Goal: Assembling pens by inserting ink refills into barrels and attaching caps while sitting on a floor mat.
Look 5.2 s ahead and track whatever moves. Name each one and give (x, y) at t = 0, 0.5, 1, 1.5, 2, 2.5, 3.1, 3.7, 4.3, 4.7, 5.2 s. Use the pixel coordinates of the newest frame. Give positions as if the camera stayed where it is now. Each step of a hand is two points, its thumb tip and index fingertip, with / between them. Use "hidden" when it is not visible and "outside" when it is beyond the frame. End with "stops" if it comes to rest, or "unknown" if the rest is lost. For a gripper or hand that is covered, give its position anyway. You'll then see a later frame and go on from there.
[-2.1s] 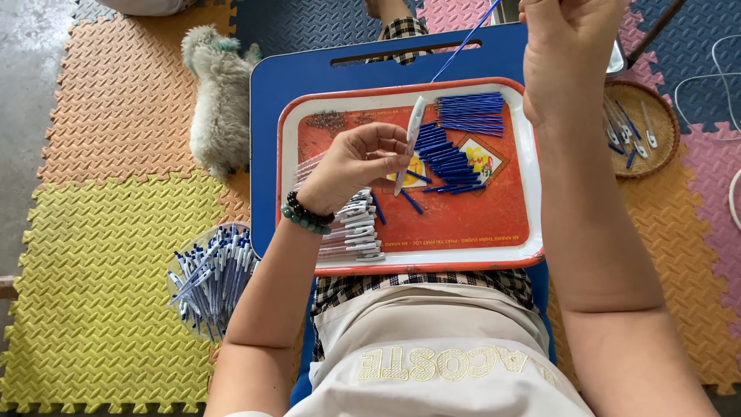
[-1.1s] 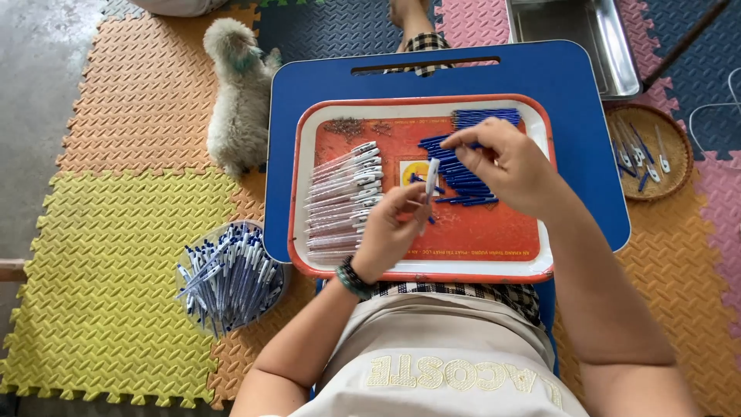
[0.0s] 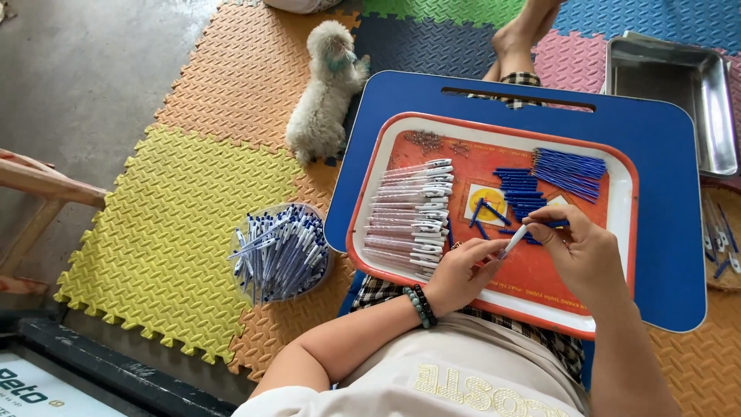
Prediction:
short blue pen plunger: (548, 225) (557, 224) (553, 218) (557, 219) (554, 222) (540, 218) (536, 215) (527, 208) stops
left hand: (496, 262)/(509, 241) (499, 264)/(513, 246) (499, 265)/(513, 246) (498, 264)/(511, 245) (498, 264)/(511, 246) (497, 263)/(510, 243) (494, 262)/(508, 241) (486, 255)/(497, 237) stops
right hand: (533, 233)/(533, 214) (538, 233)/(540, 212) (533, 227)/(551, 187) (541, 230)/(550, 189) (538, 234)/(547, 195) (538, 224)/(540, 204) (547, 210)/(537, 199) (536, 197)/(534, 187) (539, 196)/(536, 193) (553, 190)/(548, 188) (541, 199)/(536, 196)

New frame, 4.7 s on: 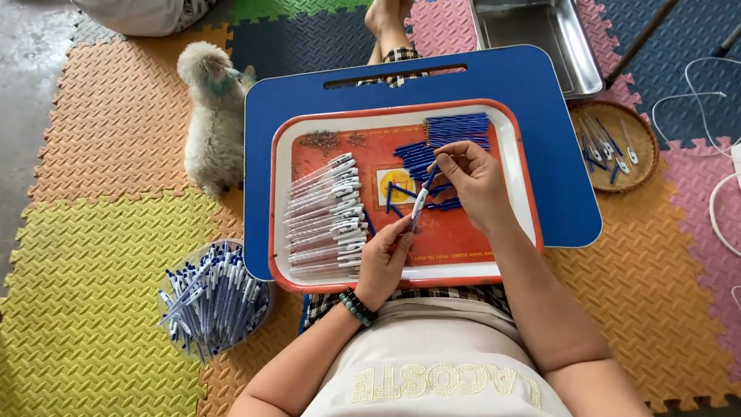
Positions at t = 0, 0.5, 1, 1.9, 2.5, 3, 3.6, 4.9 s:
right hand: (440, 154)/(436, 154) (431, 167)/(428, 164) (434, 164)/(430, 164) (439, 169)/(431, 171) (434, 166)/(429, 168) (431, 180)/(424, 182) (427, 183)/(423, 187) (425, 181)/(427, 190)

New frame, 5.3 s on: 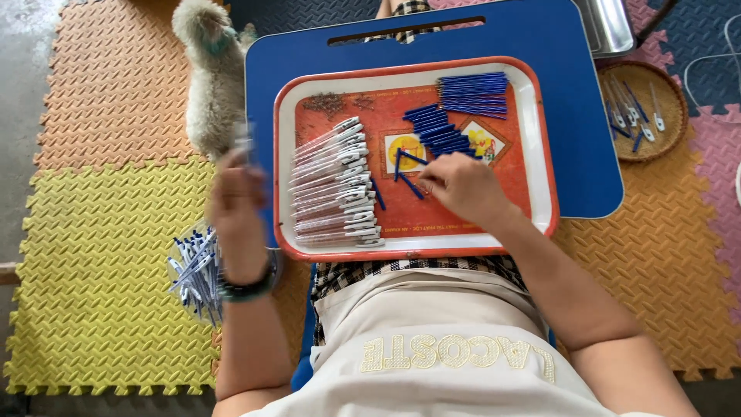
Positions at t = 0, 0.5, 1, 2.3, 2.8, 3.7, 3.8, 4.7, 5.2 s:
clear and white pen barrel: (247, 151) (143, 184) hidden hidden hidden hidden hidden hidden hidden
short blue pen plunger: (412, 158) (412, 158) (412, 158) (412, 158) (412, 158) (412, 158) (412, 158) (412, 158) (430, 145)
left hand: (241, 176)/(248, 156) (153, 198)/(151, 196) (214, 265)/(206, 261) (407, 211)/(404, 200) (411, 203)/(412, 179) (399, 205)/(405, 181) stops
right hand: (424, 181)/(423, 177) (426, 192)/(428, 187) (429, 182)/(428, 178) (418, 170)/(421, 157) (487, 113)/(489, 104) (493, 107)/(490, 110) (487, 115)/(485, 117) (425, 147)/(426, 144) (445, 140)/(442, 139)

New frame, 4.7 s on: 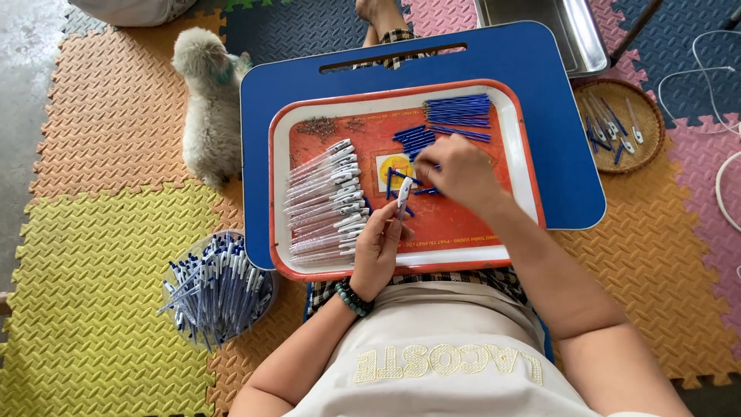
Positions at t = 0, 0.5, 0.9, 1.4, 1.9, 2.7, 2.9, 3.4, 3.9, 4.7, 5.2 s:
clear and white pen barrel: (402, 200) (403, 200) (409, 201) (412, 205) (412, 201) (412, 203) (412, 202) (415, 202) (241, 191) hidden hidden
short blue pen plunger: (401, 175) (423, 164) (426, 169) (425, 172) (420, 171) hidden hidden hidden (252, 170) hidden hidden
left hand: (395, 223)/(398, 200) (398, 222)/(399, 199) (401, 225)/(404, 201) (403, 227)/(407, 204) (402, 226)/(406, 202) (403, 228)/(406, 205) (405, 228)/(408, 205) (405, 229)/(409, 206) (237, 210)/(240, 195) (215, 224)/(213, 213) (319, 193)/(322, 185)
right hand: (419, 165)/(420, 163) (438, 158)/(435, 157) (437, 160)/(434, 153) (427, 161)/(427, 150) (422, 163)/(418, 160) (418, 179)/(421, 180) (421, 175)/(423, 182) (421, 176)/(420, 176) (404, 143)/(404, 140) (385, 151)/(384, 143) (517, 319)/(502, 334)

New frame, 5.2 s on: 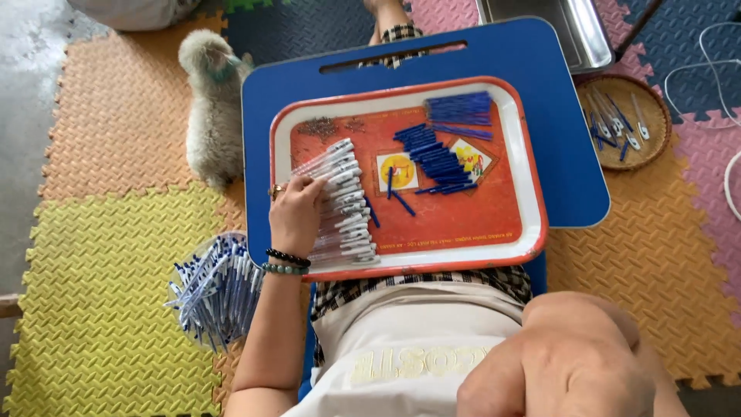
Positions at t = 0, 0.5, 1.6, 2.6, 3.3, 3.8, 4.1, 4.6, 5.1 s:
clear and white pen barrel: (328, 175) (379, 198) (416, 210) (411, 203) (408, 209) (405, 209) (404, 207) (413, 211) (413, 210)
short blue pen plunger: (390, 183) (390, 183) (390, 183) (390, 183) (390, 183) (400, 171) (404, 165) (423, 172) (423, 173)
left hand: (322, 193)/(324, 185) (382, 205)/(383, 191) (413, 223)/(416, 206) (409, 221)/(411, 200) (406, 222)/(408, 203) (406, 222)/(406, 204) (405, 221)/(404, 202) (410, 224)/(410, 202) (409, 224)/(410, 201)
right hand: (522, 318)/(507, 333) (579, 343)/(527, 394) (434, 177)/(431, 167) (473, 154)/(471, 153) (405, 176)/(405, 173) (390, 177)/(390, 180) (404, 176)/(402, 161) (426, 169)/(425, 144) (425, 171)/(427, 140)

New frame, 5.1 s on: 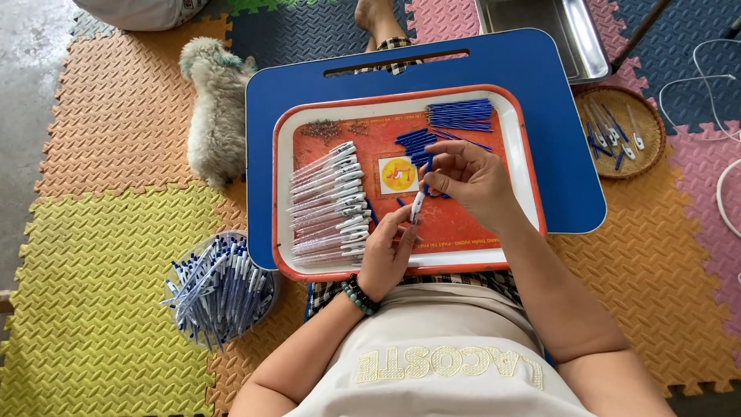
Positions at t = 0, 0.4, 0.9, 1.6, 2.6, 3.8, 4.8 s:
clear and white pen barrel: (415, 213) (414, 213) (417, 215) (415, 213) (418, 210) (304, 186) hidden
left hand: (411, 227)/(412, 204) (410, 226)/(411, 203) (413, 228)/(415, 204) (411, 227)/(413, 202) (411, 225)/(414, 205) (308, 205)/(309, 186) (201, 260)/(199, 249)
right hand: (428, 174)/(431, 145) (437, 186)/(429, 184) (426, 174)/(424, 165) (426, 180)/(423, 174) (431, 184)/(431, 187) (389, 128)/(397, 83) (390, 142)/(388, 140)

